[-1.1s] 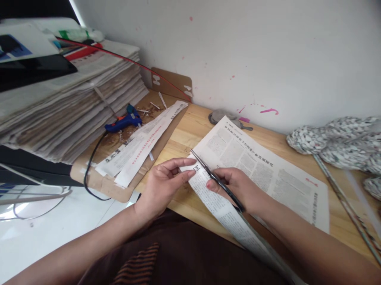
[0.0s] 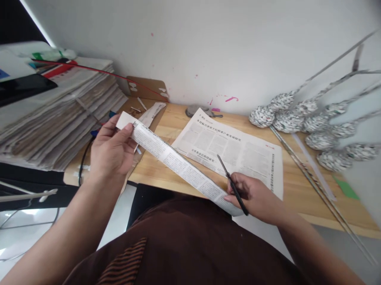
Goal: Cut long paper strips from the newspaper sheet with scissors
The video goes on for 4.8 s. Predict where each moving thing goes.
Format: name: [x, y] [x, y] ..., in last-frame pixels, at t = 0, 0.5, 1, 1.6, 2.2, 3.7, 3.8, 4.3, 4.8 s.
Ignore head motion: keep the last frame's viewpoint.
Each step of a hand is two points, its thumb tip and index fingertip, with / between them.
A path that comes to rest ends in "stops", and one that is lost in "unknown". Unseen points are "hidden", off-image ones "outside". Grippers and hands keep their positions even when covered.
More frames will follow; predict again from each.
black scissors: [233, 187] [233, 170] [219, 178] [222, 177] [237, 202] [230, 199] [228, 199] [232, 202] [231, 202]
long newspaper strip: [177, 164] [204, 150] [205, 168] [193, 156] [187, 133] [187, 146] [185, 145] [189, 146] [195, 149]
left hand: [135, 123]/[121, 115] [189, 162]/[193, 132] [212, 170]/[209, 155] [208, 172]/[204, 168] [198, 139]/[200, 141] [209, 169]/[205, 163] [209, 170]/[205, 163] [210, 171]/[206, 164] [205, 163]/[207, 164]
right hand: [224, 198]/[232, 195] [219, 186]/[222, 179] [207, 193]/[208, 188] [204, 188]/[209, 181] [245, 207]/[224, 210] [241, 186]/[211, 207] [243, 186]/[212, 208] [241, 190]/[220, 214] [235, 185]/[215, 211]

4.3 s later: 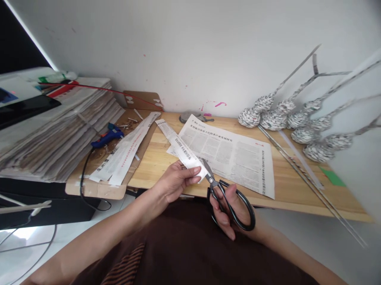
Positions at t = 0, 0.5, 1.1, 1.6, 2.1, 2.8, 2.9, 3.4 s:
long newspaper strip: [182, 148] [188, 150] [188, 152] [190, 159] [189, 160] [192, 164] [192, 164] [197, 169]
right hand: [229, 182]/[214, 208] [225, 179]/[210, 206] [219, 187]/[218, 211] [225, 180]/[212, 209] [218, 187]/[217, 211] [219, 186]/[216, 212] [217, 188]/[217, 212] [219, 186]/[212, 216]

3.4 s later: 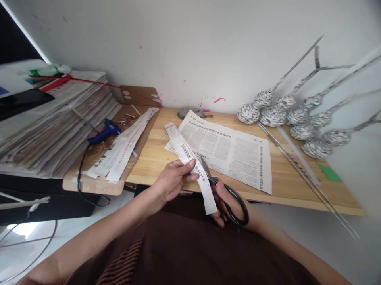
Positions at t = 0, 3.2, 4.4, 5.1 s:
black scissors: [220, 191] hidden [213, 195] [218, 191]
long newspaper strip: [195, 165] [199, 179] [195, 181] [201, 184]
left hand: [197, 162]/[198, 163] [192, 162]/[194, 160] [185, 154]/[186, 155] [196, 163]/[194, 161]

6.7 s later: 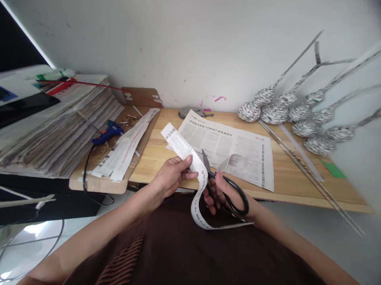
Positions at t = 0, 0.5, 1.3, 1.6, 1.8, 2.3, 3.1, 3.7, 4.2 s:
long newspaper strip: [202, 182] [200, 182] [200, 187] [200, 194] [198, 195] [194, 198] [189, 206] [185, 203] [184, 204]
left hand: [197, 157]/[196, 161] [191, 154]/[193, 156] [199, 164]/[198, 164] [193, 157]/[194, 158] [193, 158]/[194, 161] [198, 164]/[197, 164] [199, 165]/[199, 166] [197, 164]/[199, 165] [192, 158]/[194, 162]
right hand: [217, 170]/[205, 198] [212, 178]/[215, 201] [220, 172]/[205, 198] [213, 178]/[214, 203] [215, 175]/[208, 203] [216, 175]/[208, 201] [214, 176]/[211, 205] [211, 176]/[206, 203] [208, 179]/[208, 203]

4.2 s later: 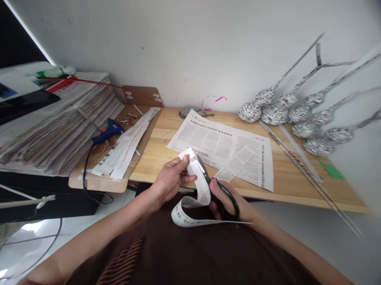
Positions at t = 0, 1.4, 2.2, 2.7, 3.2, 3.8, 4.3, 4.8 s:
black scissors: [217, 189] [238, 173] [266, 164] [272, 161] [283, 160] [286, 163] stops
newspaper sheet: [224, 147] [224, 147] [224, 147] [224, 147] [222, 146] [217, 148] [195, 157] [194, 157]
long newspaper strip: [186, 203] [190, 156] [123, 149] [129, 144] stops
left hand: [193, 157]/[195, 162] [135, 118]/[137, 129] [142, 101]/[139, 104] [156, 102]/[153, 97] [182, 140]/[180, 129] [183, 145]/[182, 136] [155, 167]/[154, 155] [182, 188]/[187, 172]
right hand: [209, 179]/[209, 202] [239, 165]/[229, 182] [252, 160]/[260, 177] [263, 163]/[271, 165] [280, 162]/[286, 162] [258, 164]/[263, 161] [220, 197]/[222, 173] [219, 200]/[222, 175]

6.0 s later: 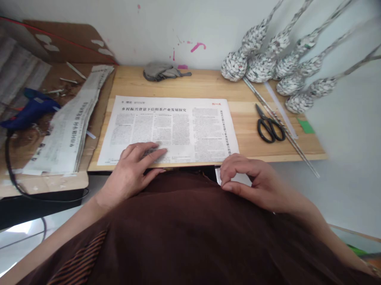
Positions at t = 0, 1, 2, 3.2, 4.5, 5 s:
left hand: [161, 168]/[166, 151] [165, 167]/[165, 149] [140, 168]/[134, 146] [159, 170]/[165, 158] [154, 161]/[165, 154] [138, 164]/[149, 154]
right hand: [225, 185]/[229, 189] [223, 161]/[218, 153] [210, 164]/[204, 155] [208, 166]/[205, 163] [211, 160]/[206, 159] [219, 161]/[211, 155]

